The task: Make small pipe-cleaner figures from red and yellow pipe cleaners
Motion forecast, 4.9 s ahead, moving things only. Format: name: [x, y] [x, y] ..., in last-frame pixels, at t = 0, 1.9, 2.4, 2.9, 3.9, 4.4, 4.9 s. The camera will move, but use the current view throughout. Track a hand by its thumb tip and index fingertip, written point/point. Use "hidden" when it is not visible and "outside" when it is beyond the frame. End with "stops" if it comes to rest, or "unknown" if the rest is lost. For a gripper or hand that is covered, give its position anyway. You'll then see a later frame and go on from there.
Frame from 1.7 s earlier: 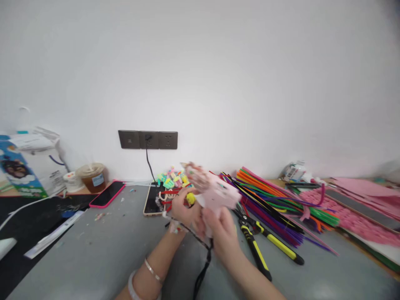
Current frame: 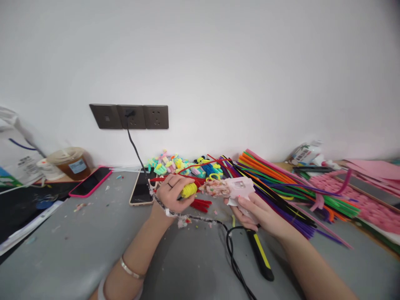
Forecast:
pink hot glue gun: [236, 192] [245, 198] [242, 197] [248, 196] [240, 195] [252, 182] [103, 169]
right hand: [236, 197]/[228, 207] [233, 209]/[220, 189] [236, 206]/[223, 196] [239, 203]/[226, 194] [238, 204]/[240, 217] [246, 190]/[246, 208] [85, 218]/[109, 205]

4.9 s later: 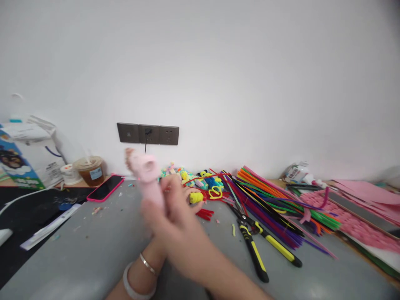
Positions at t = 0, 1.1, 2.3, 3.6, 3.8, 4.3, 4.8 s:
pink hot glue gun: [146, 174] [102, 230] stops
yellow and red pipe-cleaner figure: [196, 197] [194, 189] [197, 193] [199, 190] stops
right hand: [141, 204]/[153, 198] [201, 190]/[200, 194] [204, 195]/[204, 192] [205, 194]/[206, 188] stops

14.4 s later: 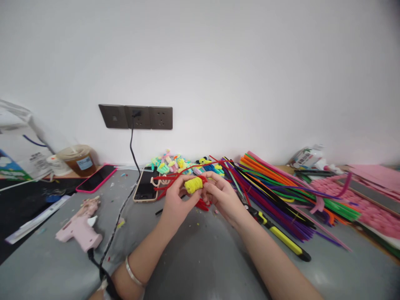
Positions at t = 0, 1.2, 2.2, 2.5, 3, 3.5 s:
yellow and red pipe-cleaner figure: [195, 184] [192, 182] [186, 178] [203, 193] [212, 210] [214, 212]
black and yellow pliers: [260, 223] [260, 223] [260, 223] [257, 228] [275, 246] [268, 257]
left hand: [200, 190]/[198, 181] [196, 188]/[191, 175] [193, 182]/[184, 173] [210, 200]/[201, 183] [221, 220]/[214, 205] [220, 222]/[214, 207]
right hand: [202, 182]/[202, 179] [199, 185]/[199, 181] [212, 187]/[217, 191] [251, 243]/[263, 253] [280, 288]/outside outside

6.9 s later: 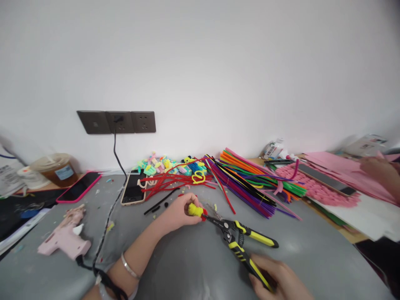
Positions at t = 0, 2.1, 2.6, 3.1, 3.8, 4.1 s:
yellow and red pipe-cleaner figure: [197, 212] [199, 231] [202, 230] [204, 226] [203, 214] [202, 214]
black and yellow pliers: [239, 236] hidden hidden [240, 234] [234, 217] [234, 217]
left hand: [201, 221]/[196, 209] [203, 255]/[204, 226] [202, 247]/[203, 225] [204, 241]/[211, 221] [204, 225]/[204, 200] [201, 217]/[200, 196]

